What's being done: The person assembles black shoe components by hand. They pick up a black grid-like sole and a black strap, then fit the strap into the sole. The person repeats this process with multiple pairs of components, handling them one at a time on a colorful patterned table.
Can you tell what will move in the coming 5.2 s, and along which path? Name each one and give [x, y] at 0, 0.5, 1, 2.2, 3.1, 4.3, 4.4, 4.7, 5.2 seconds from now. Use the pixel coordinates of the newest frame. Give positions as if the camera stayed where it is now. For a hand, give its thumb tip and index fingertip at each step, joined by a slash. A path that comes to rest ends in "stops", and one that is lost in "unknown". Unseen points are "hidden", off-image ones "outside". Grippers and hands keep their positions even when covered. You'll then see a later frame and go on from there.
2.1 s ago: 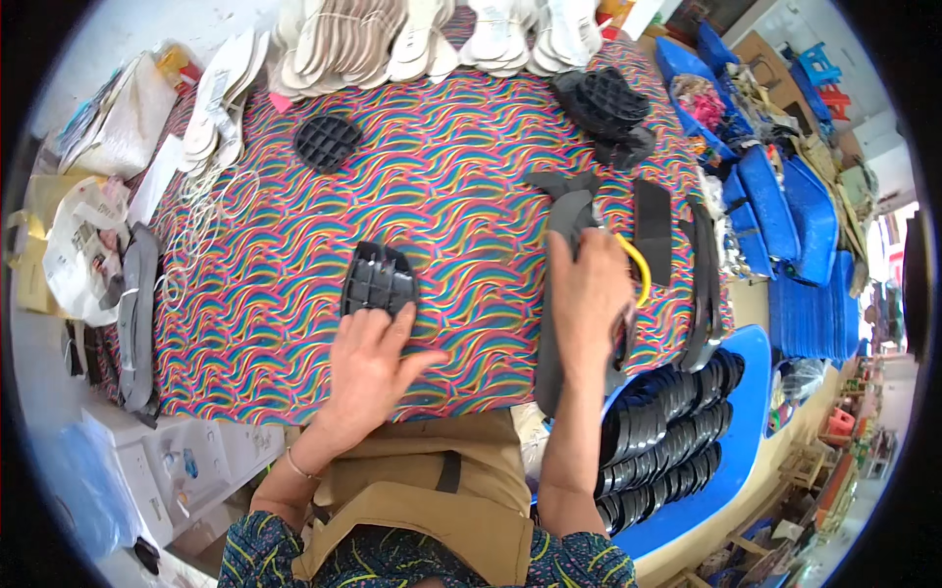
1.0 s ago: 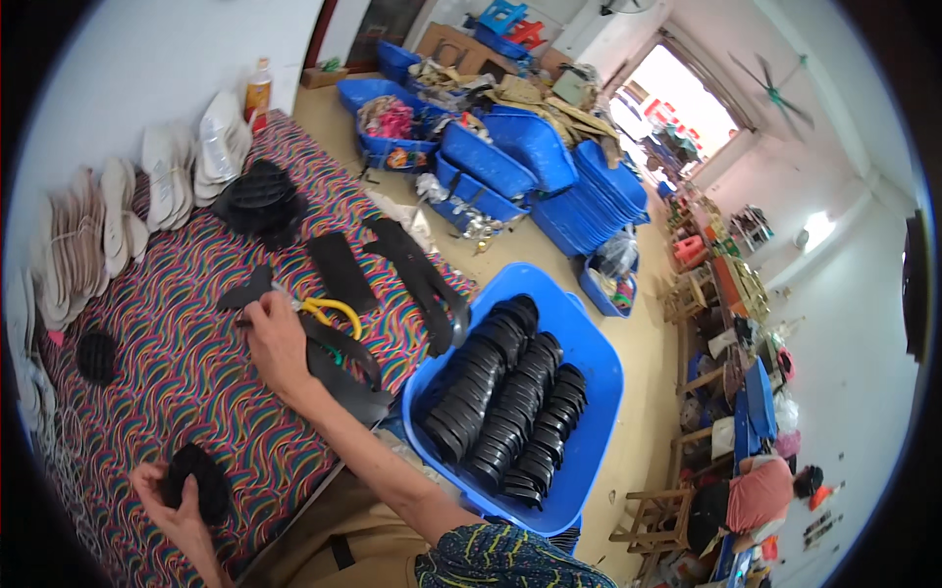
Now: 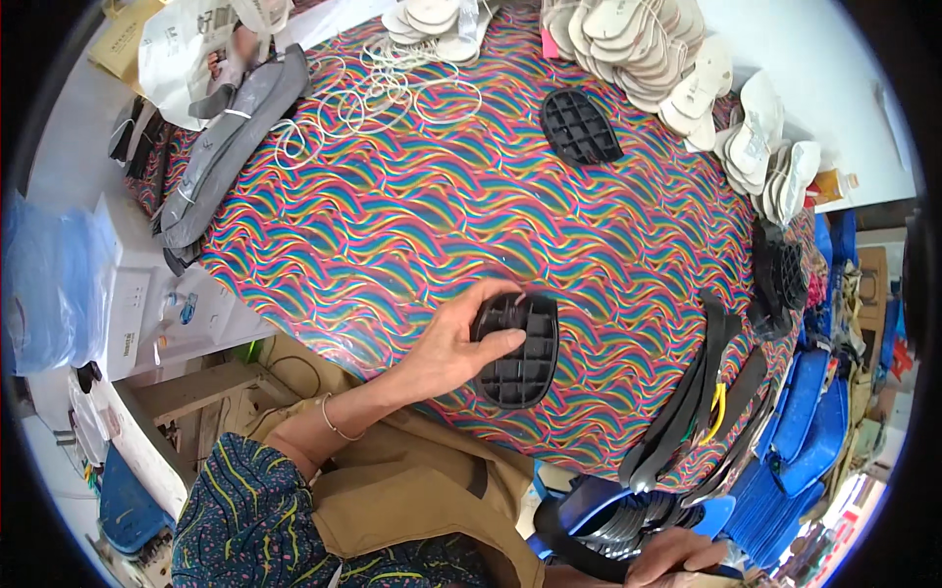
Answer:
black grid sole: [517, 350] [529, 374] [550, 380] [564, 373] [575, 374] [522, 409] [522, 408] [527, 424] [519, 456]
black strap: [577, 553] [586, 399] [586, 404] [599, 398] [601, 409] [544, 389] [543, 395] [543, 421] [561, 450]
left hand: [520, 338]/[521, 292] [537, 358]/[542, 321] [563, 364]/[571, 332] [574, 348]/[584, 324] [581, 346]/[586, 321] [512, 431]/[572, 365] [512, 429]/[573, 363] [519, 431]/[599, 375] [502, 460]/[566, 429]
right hand: [688, 571]/[702, 553] [594, 363]/[585, 365] [591, 380]/[596, 354] [586, 419]/[586, 407] [581, 433]/[571, 420] [559, 458]/[574, 406] [575, 462]/[577, 410] [596, 451]/[580, 439] [633, 464]/[637, 458]

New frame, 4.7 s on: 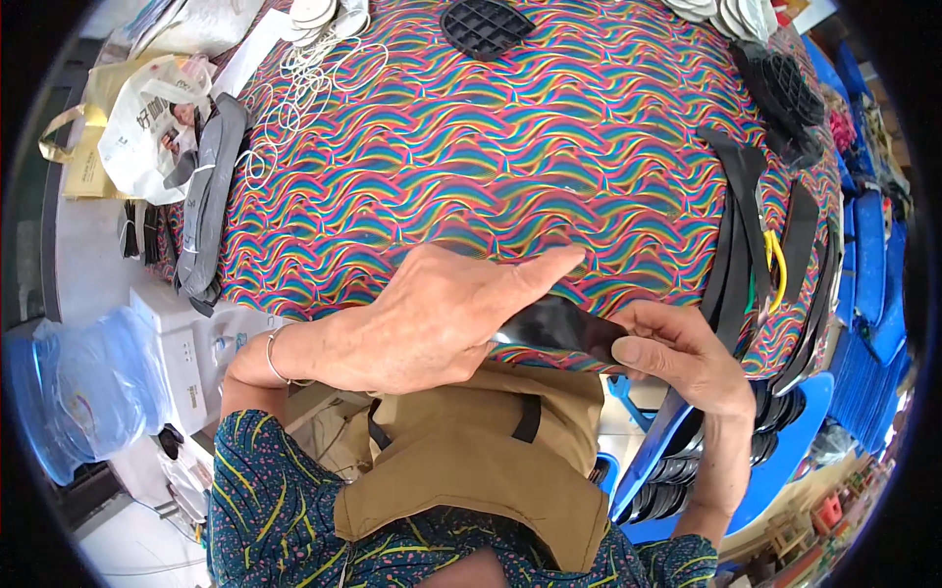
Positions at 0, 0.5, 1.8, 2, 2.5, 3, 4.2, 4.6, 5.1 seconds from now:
black grid sole: [515, 325] [505, 362] [536, 317] [544, 315] [597, 297] [595, 246] [549, 268] [571, 285] [584, 294]
black strap: [556, 323] [590, 346] [560, 243] [568, 236] [606, 216] [598, 169] [545, 175] [579, 221] [596, 216]
left hand: [516, 338]/[577, 241] [497, 374]/[549, 315] [535, 290]/[514, 214] [547, 285]/[524, 214] [601, 277]/[584, 199] [587, 226]/[570, 159] [547, 240]/[499, 165] [568, 280]/[530, 213] [594, 276]/[559, 190]
right hand: [622, 342]/[607, 334] [664, 345]/[674, 339] [586, 359]/[592, 340] [596, 346]/[601, 337] [638, 312]/[628, 284] [603, 330]/[605, 293] [631, 344]/[592, 291] [604, 320]/[598, 334] [633, 314]/[617, 312]

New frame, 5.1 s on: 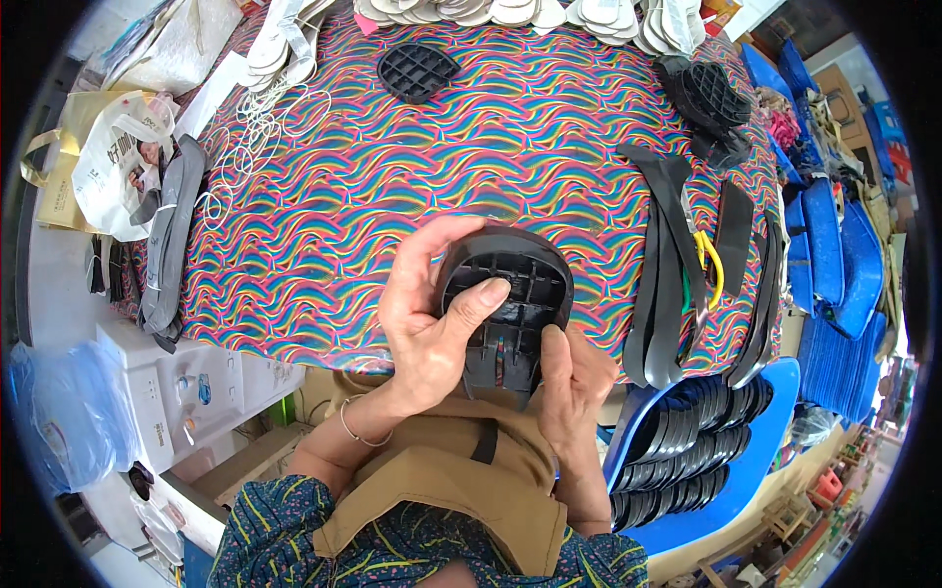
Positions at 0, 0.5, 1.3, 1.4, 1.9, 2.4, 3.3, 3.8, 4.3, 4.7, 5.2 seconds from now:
black grid sole: [505, 309] [554, 301] [585, 287] [583, 289] [558, 298] [545, 305] [461, 364] [483, 322] [487, 299] [486, 245] [487, 246]
black strap: [511, 237] [555, 220] [596, 208] [594, 211] [571, 219] [557, 229] [488, 293] [500, 252] [505, 219] [491, 172] [489, 187]
left hand: [508, 289]/[472, 216] [515, 302]/[524, 210] [525, 300]/[541, 268] [524, 303]/[533, 272] [519, 261]/[524, 251] [527, 271]/[529, 230] [481, 354]/[517, 258] [492, 310]/[498, 210] [500, 282]/[473, 192] [486, 243]/[443, 168] [474, 254]/[406, 197]
right hand: [556, 324]/[544, 325] [606, 302]/[584, 290] [635, 295]/[613, 290] [632, 297]/[609, 291] [610, 299]/[586, 293] [595, 301]/[575, 286] [511, 304]/[503, 282] [551, 268]/[531, 252] [560, 269]/[546, 231] [539, 275]/[539, 237] [519, 294]/[525, 250]

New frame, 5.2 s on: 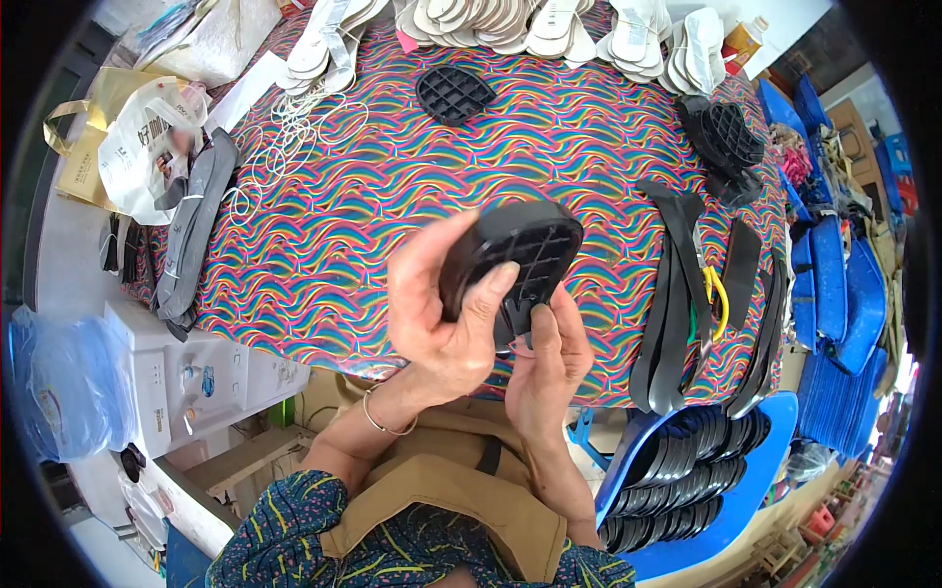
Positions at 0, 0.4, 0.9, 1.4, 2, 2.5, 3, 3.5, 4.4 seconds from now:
black grid sole: [515, 268] [528, 275] [536, 311] [538, 319] [524, 299] [540, 298] [535, 293] [551, 293] [520, 293]
black strap: [521, 213] [536, 269] [544, 312] [545, 320] [541, 297] [549, 296] [545, 287] [512, 261] [524, 300]
left hand: [507, 275]/[451, 216] [533, 290]/[542, 251] [515, 319]/[552, 247] [528, 330]/[538, 240] [508, 302]/[502, 211] [513, 300]/[515, 268] [505, 281]/[484, 266] [542, 279]/[536, 238] [488, 300]/[537, 272]
right hand: [539, 315]/[547, 274] [561, 292]/[581, 247] [559, 341]/[580, 304] [526, 336]/[534, 294] [531, 319]/[537, 275] [534, 314]/[544, 271] [537, 303]/[551, 267] [599, 298]/[589, 276] [542, 282]/[539, 264]

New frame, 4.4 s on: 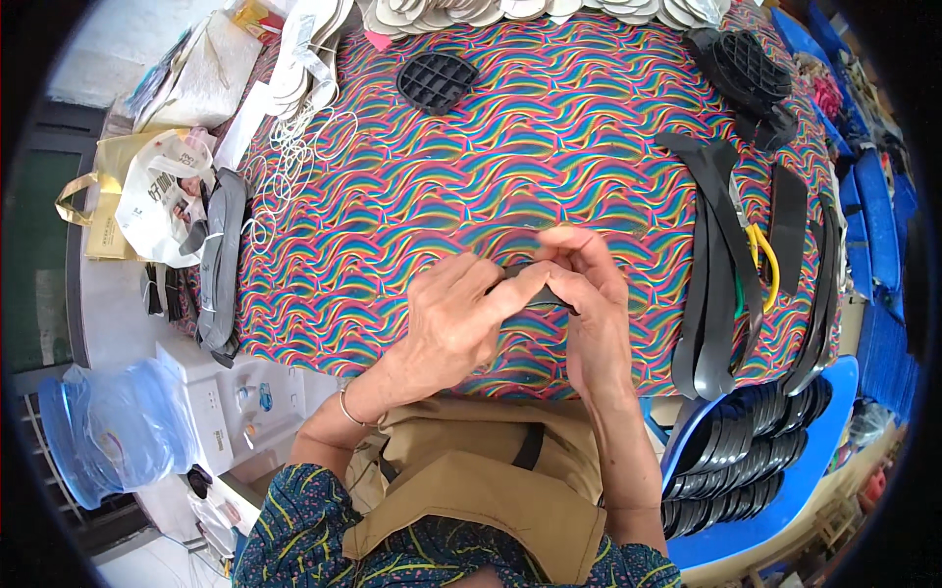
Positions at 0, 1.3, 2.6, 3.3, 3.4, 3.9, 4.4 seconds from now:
black grid sole: [533, 287] [544, 336] [567, 284] [541, 307] [525, 312] [520, 322] [496, 312]
black strap: [537, 294] [586, 329] [564, 212] [542, 233] [539, 247] [542, 260] [522, 252]
left hand: [502, 297]/[546, 263] [518, 385]/[548, 357] [491, 234]/[544, 264] [486, 261]/[514, 259] [484, 259]/[513, 259] [498, 282]/[523, 273] [467, 285]/[525, 251]
right hand: [555, 272]/[550, 252] [657, 339]/[602, 363] [655, 307]/[618, 263] [615, 278]/[577, 272] [596, 292]/[566, 290] [592, 285]/[562, 289] [559, 272]/[531, 253]

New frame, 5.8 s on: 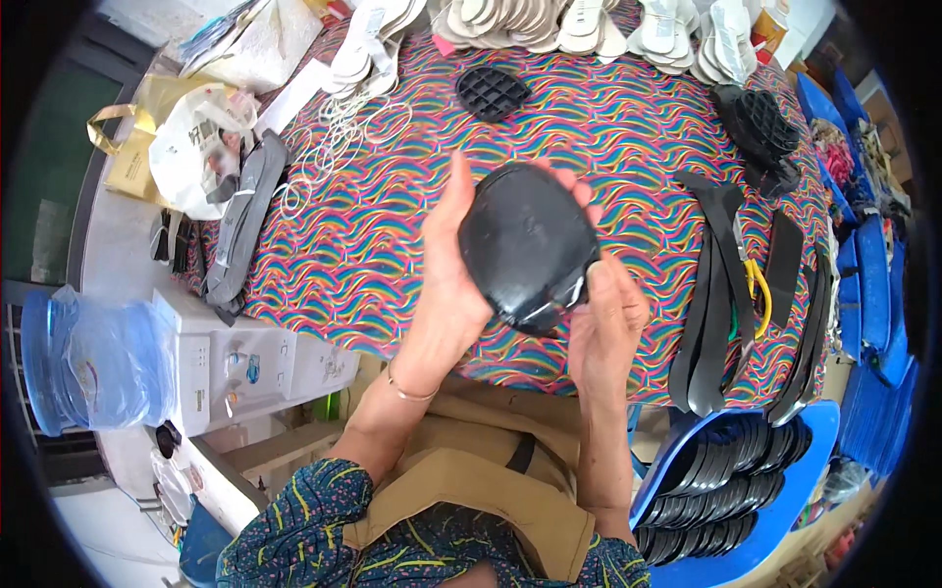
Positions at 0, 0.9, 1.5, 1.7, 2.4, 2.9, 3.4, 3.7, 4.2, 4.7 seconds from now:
black grid sole: [527, 245] [519, 234] [310, 215] [317, 253] hidden hidden [336, 250] stops
black strap: [497, 172] [507, 172] [319, 199] [297, 264] hidden hidden [351, 220] stops
black grid sole: [492, 93] [492, 93] [492, 93] [492, 93] [469, 94] [458, 95] [513, 170] [534, 189] [524, 223] [561, 217]
yellow-handled scissors: [755, 287] [755, 287] [755, 287] [755, 287] [755, 287] [755, 287] [755, 287] [759, 288] [742, 268] [732, 248]
left hand: [449, 155]/[546, 159] [452, 162]/[512, 168] [350, 195]/[317, 178] [367, 222]/[331, 198] [487, 71]/[492, 62] [435, 82]/[457, 58] [485, 150]/[468, 165] [518, 186]/[496, 182] [505, 211]/[489, 183] [648, 252]/[649, 222]
right hand: [604, 271]/[581, 243] [552, 291]/[586, 239] [520, 292]/[526, 270] [514, 288]/[519, 270] [483, 278]/[490, 259] [486, 271]/[491, 257] [642, 277]/[661, 261] [734, 249]/[749, 230] [713, 243]/[729, 240] [727, 248]/[734, 243]

